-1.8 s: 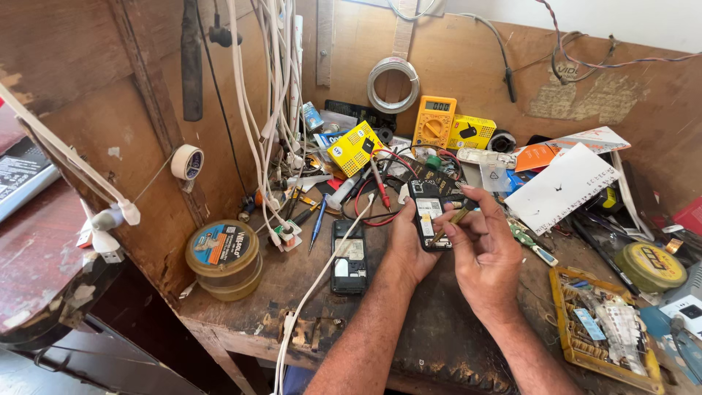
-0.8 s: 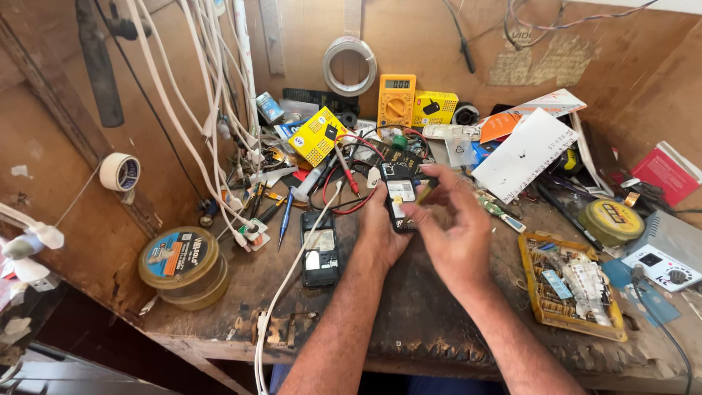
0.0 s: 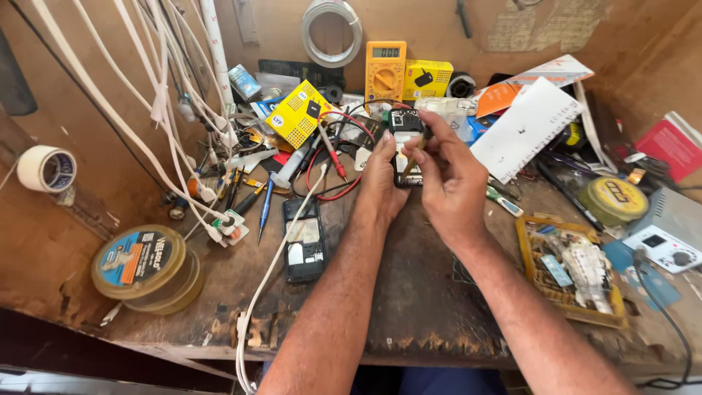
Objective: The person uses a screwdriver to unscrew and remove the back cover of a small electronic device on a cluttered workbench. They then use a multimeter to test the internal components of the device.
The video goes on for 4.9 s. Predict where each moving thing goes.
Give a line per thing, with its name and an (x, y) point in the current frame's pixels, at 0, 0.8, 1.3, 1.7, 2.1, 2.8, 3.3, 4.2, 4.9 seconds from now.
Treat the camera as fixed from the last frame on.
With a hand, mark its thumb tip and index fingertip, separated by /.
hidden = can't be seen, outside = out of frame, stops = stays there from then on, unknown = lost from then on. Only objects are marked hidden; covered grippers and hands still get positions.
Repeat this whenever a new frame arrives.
black mobile phone with exposed back: (408, 147) (409, 161) (405, 163) (408, 164) (407, 164) (409, 165) (407, 162) (396, 161) (397, 163)
small brass-coloured screwdriver with black cap: (416, 154) (428, 164) (421, 170) (428, 174) (426, 169) (431, 170) (473, 159) (456, 165) (441, 170)
left hand: (387, 132)/(406, 122) (386, 146)/(413, 139) (383, 149)/(403, 141) (384, 150)/(407, 141) (384, 150)/(405, 141) (386, 151)/(405, 143) (408, 157)/(415, 144) (398, 162)/(397, 145) (400, 167)/(399, 147)
right hand: (416, 151)/(422, 115) (429, 165)/(445, 128) (413, 172)/(427, 142) (431, 166)/(441, 140) (431, 165)/(441, 130) (433, 169)/(451, 123) (469, 163)/(516, 119) (450, 168)/(481, 131) (437, 176)/(453, 138)

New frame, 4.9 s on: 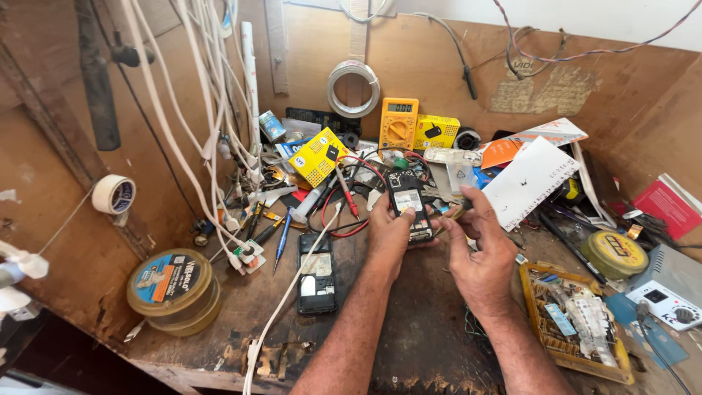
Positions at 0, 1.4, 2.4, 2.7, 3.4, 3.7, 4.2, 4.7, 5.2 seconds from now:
right hand: (448, 221)/(464, 187) (440, 227)/(462, 191) (436, 227)/(461, 192) (437, 229)/(459, 192) (441, 227)/(462, 193) (435, 233)/(457, 192) (447, 216)/(460, 189) (462, 210)/(469, 180) (453, 211)/(463, 174)

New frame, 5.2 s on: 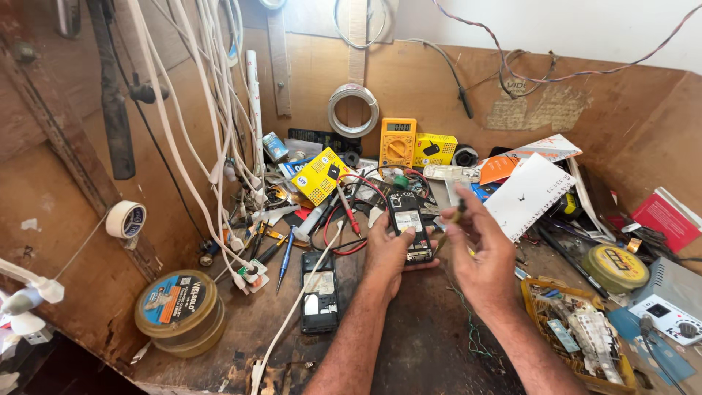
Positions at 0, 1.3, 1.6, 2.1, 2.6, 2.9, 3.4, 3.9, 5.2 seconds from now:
black mobile phone with exposed back: (410, 227) (405, 218) (407, 221) (411, 224) (411, 225) (410, 225) (410, 226) (415, 238) (416, 241)
small brass-coloured screwdriver with black cap: (452, 224) (448, 214) (449, 218) (455, 223) (451, 229) (452, 231) (460, 225) (472, 220) (455, 223)
left hand: (412, 229)/(406, 208) (408, 220)/(407, 206) (409, 222)/(410, 209) (413, 225)/(412, 211) (413, 227)/(414, 213) (411, 226)/(412, 213) (411, 226)/(412, 212) (392, 216)/(416, 219) (396, 216)/(420, 220)
right hand: (449, 228)/(457, 192) (446, 211)/(455, 183) (441, 219)/(456, 190) (440, 223)/(455, 194) (451, 229)/(458, 197) (447, 231)/(459, 203) (459, 230)/(475, 190) (472, 221)/(497, 187) (445, 226)/(465, 194)

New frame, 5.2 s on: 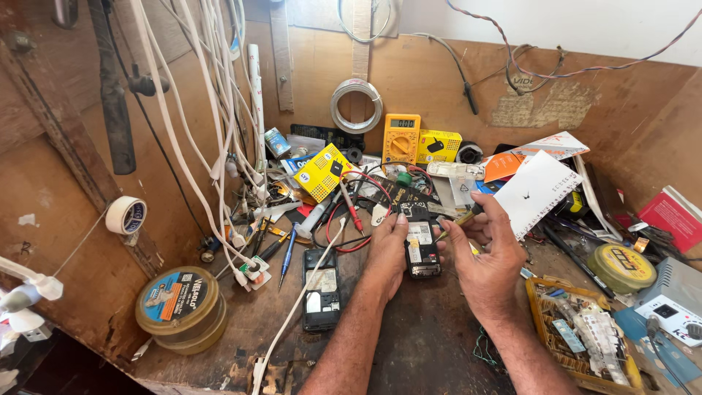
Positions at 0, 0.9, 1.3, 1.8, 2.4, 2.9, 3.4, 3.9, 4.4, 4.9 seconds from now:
right hand: (450, 225)/(471, 193) (447, 227)/(471, 198) (449, 233)/(465, 199) (439, 230)/(461, 197) (443, 236)/(465, 200) (437, 233)/(462, 199) (438, 237)/(460, 198) (443, 240)/(469, 195) (458, 215)/(472, 187) (464, 217)/(471, 190)

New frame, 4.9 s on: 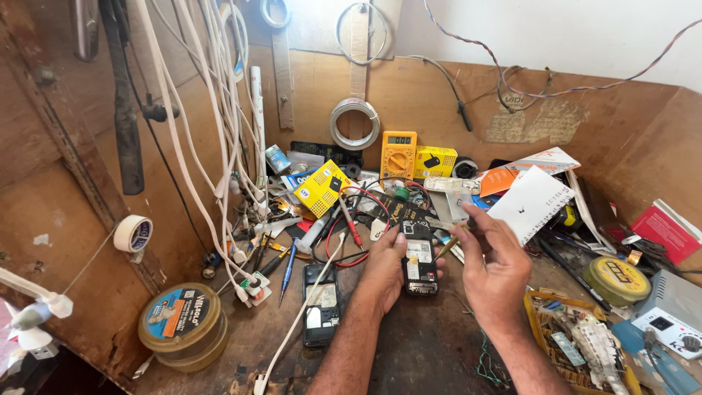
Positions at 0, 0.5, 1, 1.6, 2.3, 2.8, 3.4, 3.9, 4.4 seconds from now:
small brass-coloured screwdriver with black cap: (455, 239) (453, 237) (452, 242) (453, 238) (456, 235) (437, 235) (420, 239) stops
right hand: (459, 232)/(465, 206) (454, 241)/(466, 208) (453, 231)/(465, 210) (454, 239)/(462, 208) (451, 241)/(473, 203) (438, 240)/(459, 204) (418, 243)/(433, 210) (415, 241)/(431, 211) (409, 246)/(422, 209)

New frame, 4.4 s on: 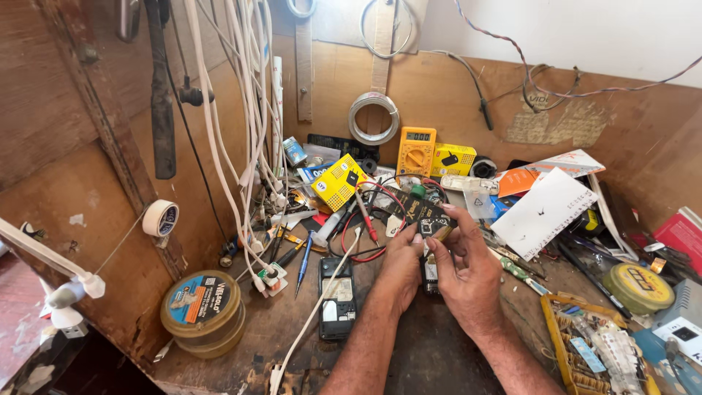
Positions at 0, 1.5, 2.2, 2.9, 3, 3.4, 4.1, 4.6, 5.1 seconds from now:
small brass-coloured screwdriver with black cap: (440, 235) (441, 238) (439, 234) (439, 230) (442, 234) (438, 238) (443, 239) (460, 234) (517, 236)
right hand: (433, 243)/(448, 206) (439, 233)/(451, 204) (438, 228)/(450, 199) (434, 228)/(446, 199) (444, 220)/(450, 197) (441, 224)/(447, 199) (444, 228)/(449, 202) (467, 232)/(483, 197) (521, 236)/(553, 205)

